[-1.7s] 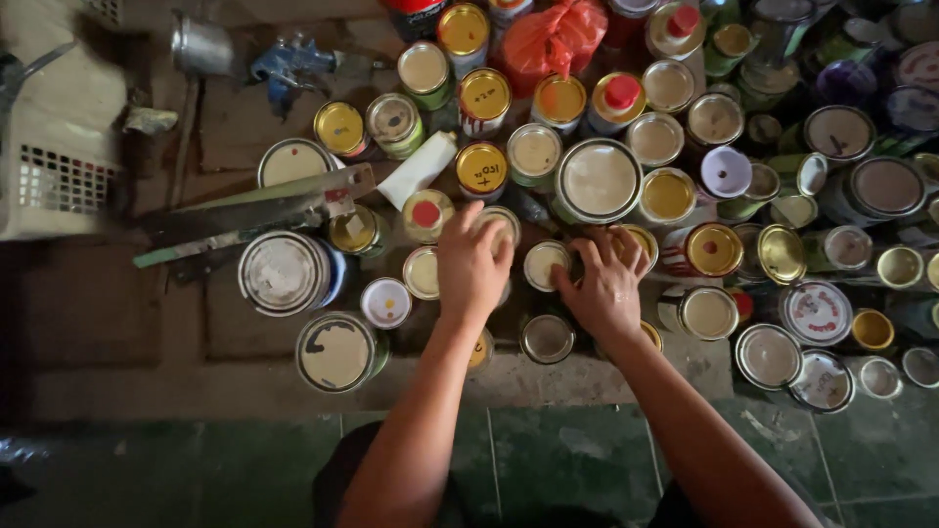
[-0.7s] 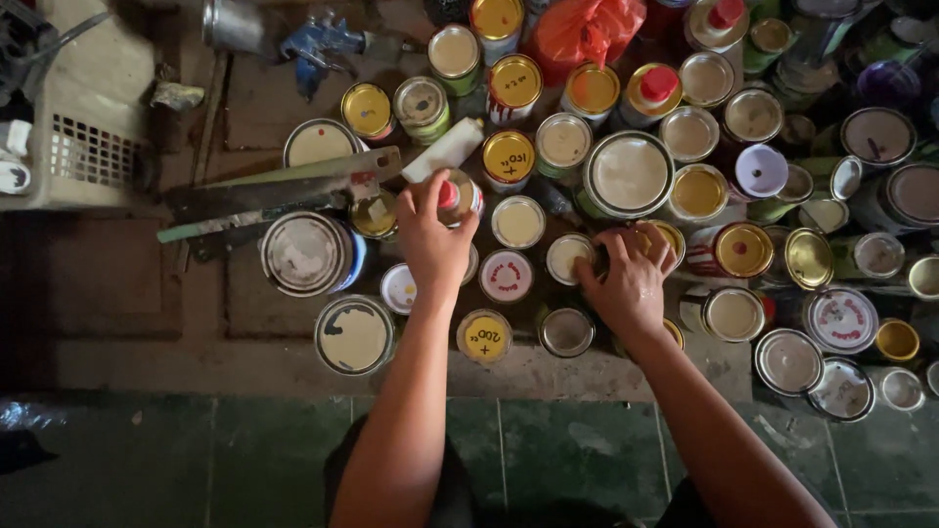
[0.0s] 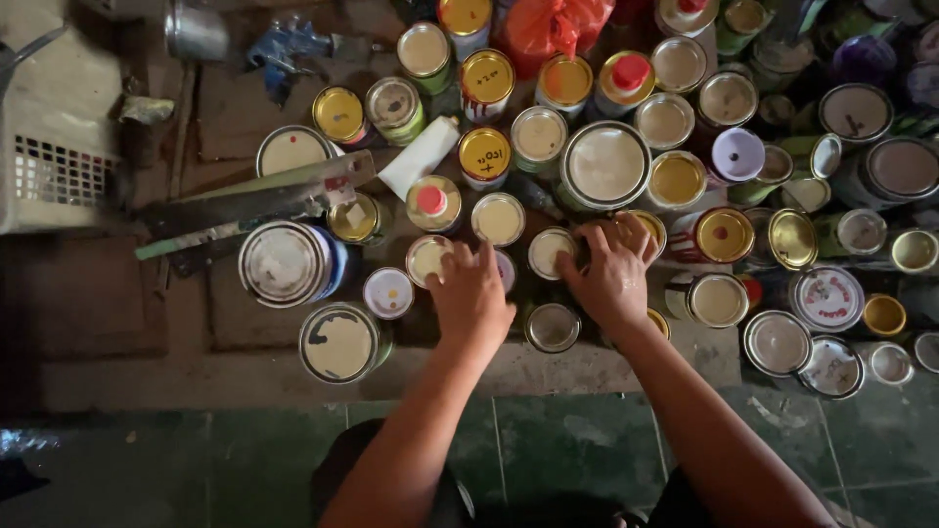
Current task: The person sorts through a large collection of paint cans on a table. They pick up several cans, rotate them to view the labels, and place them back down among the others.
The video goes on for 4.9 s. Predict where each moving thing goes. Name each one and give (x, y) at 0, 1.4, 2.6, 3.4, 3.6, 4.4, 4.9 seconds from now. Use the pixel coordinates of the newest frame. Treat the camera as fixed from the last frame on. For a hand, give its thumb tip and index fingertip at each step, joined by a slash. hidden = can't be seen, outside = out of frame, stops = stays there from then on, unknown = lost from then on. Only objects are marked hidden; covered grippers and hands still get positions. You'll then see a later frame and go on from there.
small dark can with stained gold lid: (357, 220) (357, 220) (375, 221) (382, 225) (395, 250) stops
left hand: (510, 305)/(485, 245) (510, 305)/(508, 247) (413, 230)/(379, 211) (417, 235)/(388, 214) (416, 238)/(392, 198) (581, 327)/(580, 277) (588, 330)/(585, 280)
right hand: (555, 253)/(577, 226) (564, 254)/(590, 227) (569, 261)/(592, 237) (564, 266)/(587, 243) (544, 266)/(567, 237) (681, 258)/(705, 227) (599, 266)/(637, 222)

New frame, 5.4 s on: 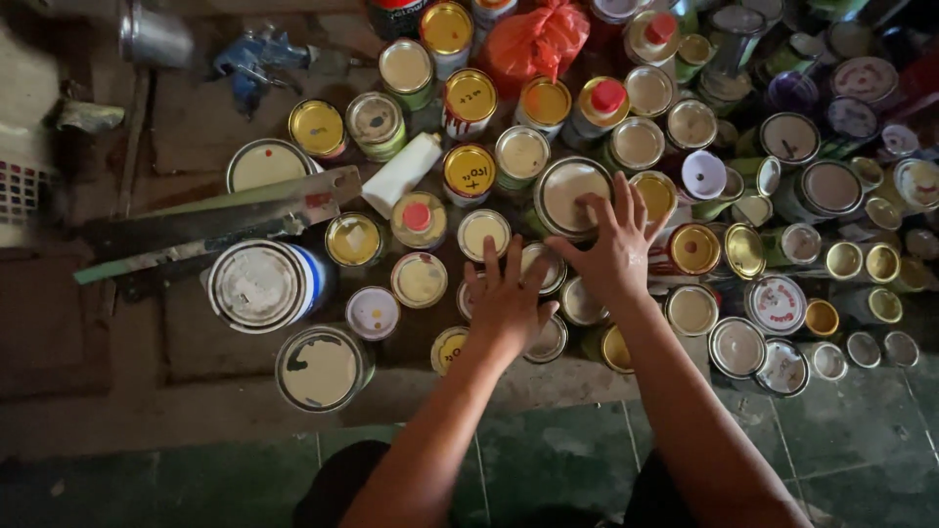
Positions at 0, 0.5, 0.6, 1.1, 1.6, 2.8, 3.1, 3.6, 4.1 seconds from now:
green can with cream lid: (522, 157) (518, 154) (522, 151) (544, 118) (557, 144) hidden hidden (364, 231) (364, 231)
white can with gold lid marked 150: (469, 175) (469, 175) (469, 175) (469, 175) (469, 175) (511, 152) (511, 157) (440, 250) (464, 239)
left hand: (554, 306)/(544, 260) (560, 303)/(554, 254) (561, 304)/(556, 256) (562, 312)/(558, 260) (537, 275)/(530, 236) (420, 209)/(417, 193) (423, 210)/(420, 193) (456, 191)/(482, 185) (479, 223)/(488, 187)
right hand: (547, 244)/(582, 200) (525, 181)/(521, 130) (519, 182)/(518, 125) (549, 141)/(565, 69) (563, 148)/(588, 98) (527, 147)/(561, 100) (538, 146)/(570, 81) (488, 263)/(479, 195) (492, 272)/(545, 169)

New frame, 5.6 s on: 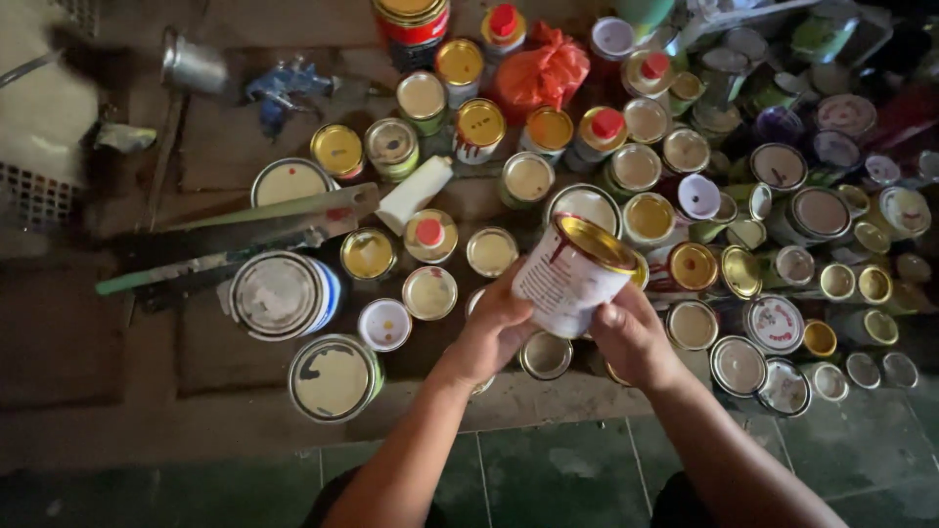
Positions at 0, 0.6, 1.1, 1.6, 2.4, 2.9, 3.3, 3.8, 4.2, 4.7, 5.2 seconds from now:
white can with gold lid marked 150: (574, 276) (578, 268) (584, 282) (573, 281) (572, 292) (519, 194) (495, 203) (479, 213) (438, 208) stops
left hand: (538, 300)/(556, 252) (572, 318)/(546, 243) (543, 315)/(544, 251) (515, 304)/(537, 258) (531, 293)/(515, 258) (417, 225)/(409, 211) (429, 227)/(424, 212) (477, 254)/(467, 241) (473, 277)/(459, 260) (478, 360)/(464, 304) (467, 367)/(462, 305)
right hand: (599, 311)/(579, 254) (624, 277)/(606, 232) (625, 284)/(607, 237) (615, 285)/(602, 234) (576, 297)/(588, 242) (534, 200)/(558, 151) (506, 228)/(516, 177) (498, 241)/(492, 192) (551, 325)/(555, 278) (632, 277)/(641, 258) (627, 290)/(632, 277)

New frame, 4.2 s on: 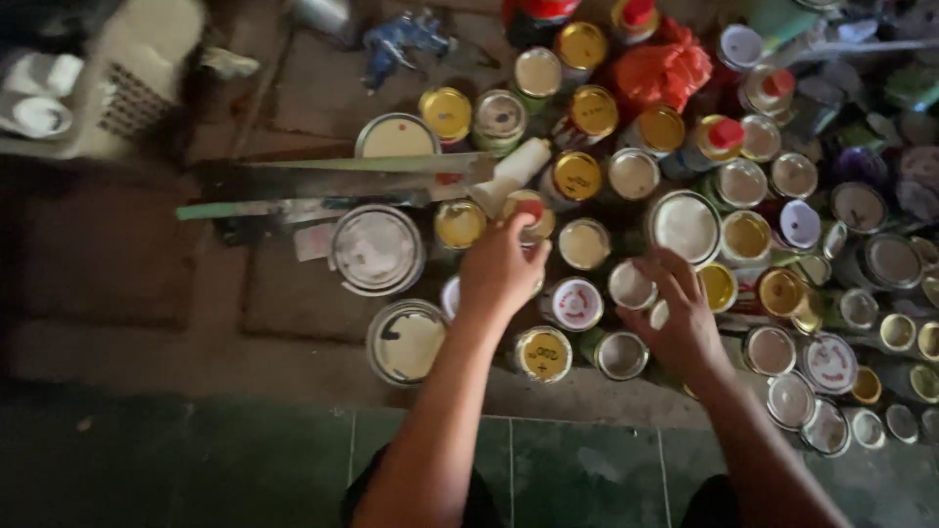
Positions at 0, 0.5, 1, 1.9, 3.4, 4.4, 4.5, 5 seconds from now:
small green can with pale silver-rimmed lid: (632, 285) (632, 285) (632, 285) (640, 294) (684, 292) (623, 293) (609, 298) (803, 357)
lime green can with gold lid: (713, 377) (713, 377) (713, 377) (713, 377) (666, 364) (729, 310) (733, 316) (748, 338)
left hand: (546, 248)/(530, 227) (535, 334)/(528, 275) (525, 341)/(528, 276) (559, 320)/(577, 280) (566, 312)/(578, 264) (547, 312)/(570, 274) (541, 314)/(565, 278) (602, 320)/(605, 288)
right hand: (620, 309)/(635, 260) (721, 270)/(737, 251) (714, 284)/(723, 271) (636, 323)/(639, 300) (637, 359)/(642, 345) (727, 335)/(718, 251) (733, 335)/(721, 247) (720, 366)/(700, 276)

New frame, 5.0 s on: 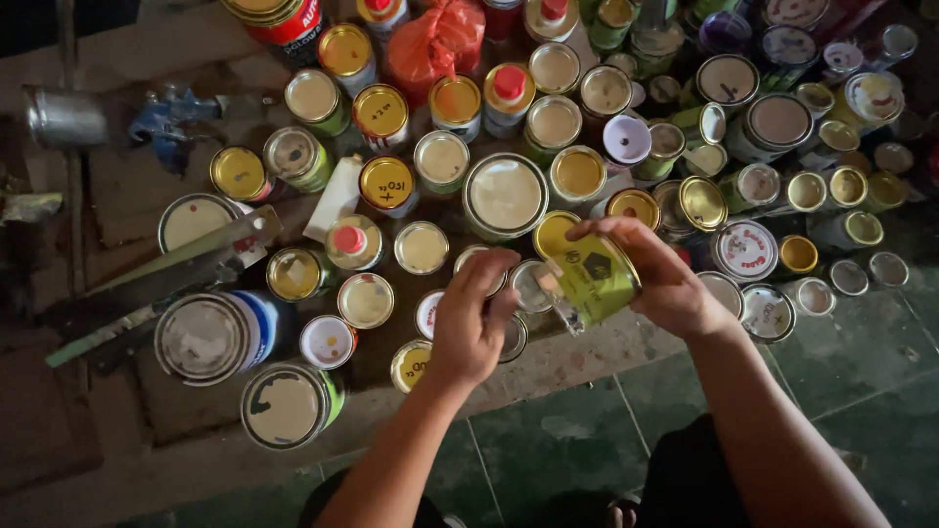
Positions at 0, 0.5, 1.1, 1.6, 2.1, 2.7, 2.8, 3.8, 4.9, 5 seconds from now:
lime green can with gold lid: (590, 282) (573, 280) (588, 284) (585, 300) (585, 310) (614, 299) (610, 333) (577, 335) stops
small can with beige gold-rimmed lid: hidden hidden (693, 293) (693, 293) (693, 293) (693, 293) (693, 293) (693, 293) (649, 306) (646, 308)
left hand: (519, 292)/(521, 262) (580, 338)/(535, 259) (528, 281)/(598, 314) (534, 286)/(597, 342) (539, 298)/(598, 360) (510, 296)/(531, 313) (485, 296)/(478, 278) (513, 338)/(511, 313) (513, 342)/(512, 299) (513, 342)/(511, 300)
right hand: (631, 311)/(601, 231) (617, 281)/(583, 222) (621, 278)/(588, 237) (604, 285)/(587, 252) (606, 290)/(588, 263) (600, 302)/(604, 256) (595, 334)/(604, 284) (589, 347)/(591, 311) (646, 300)/(664, 280) (632, 311)/(650, 281)

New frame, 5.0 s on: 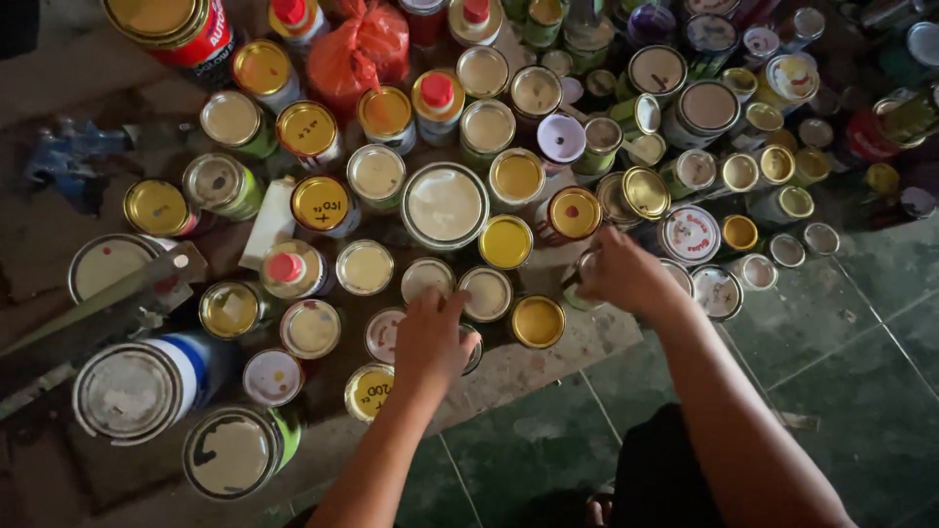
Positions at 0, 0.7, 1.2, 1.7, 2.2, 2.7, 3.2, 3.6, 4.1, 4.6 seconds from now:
small can with beige gold-rimmed lid: (590, 279) (575, 295) (575, 295) hidden hidden hidden hidden hidden hidden hidden
white and pastel can with gold lid and red drips: (310, 135) (310, 135) (310, 135) (310, 135) (312, 177) (288, 255) (98, 323) (3, 360) (69, 228) (243, 189)
left hand: (476, 339)/(465, 298) (481, 345)/(463, 305) (488, 346)/(469, 309) (408, 275)/(402, 266) (322, 203)/(277, 161) (228, 278)/(190, 238) (196, 286)/(223, 214) (177, 289)/(209, 214) (215, 235)/(127, 198) (271, 214)/(243, 197)
right hand: (583, 285)/(594, 252) (553, 279)/(572, 255) (532, 234)/(554, 199) (530, 231)/(544, 207) (531, 231)/(545, 212) (526, 226)/(537, 209) (516, 209)/(523, 200) (521, 207)/(530, 195) (488, 227)/(495, 217) (478, 228)/(491, 214)

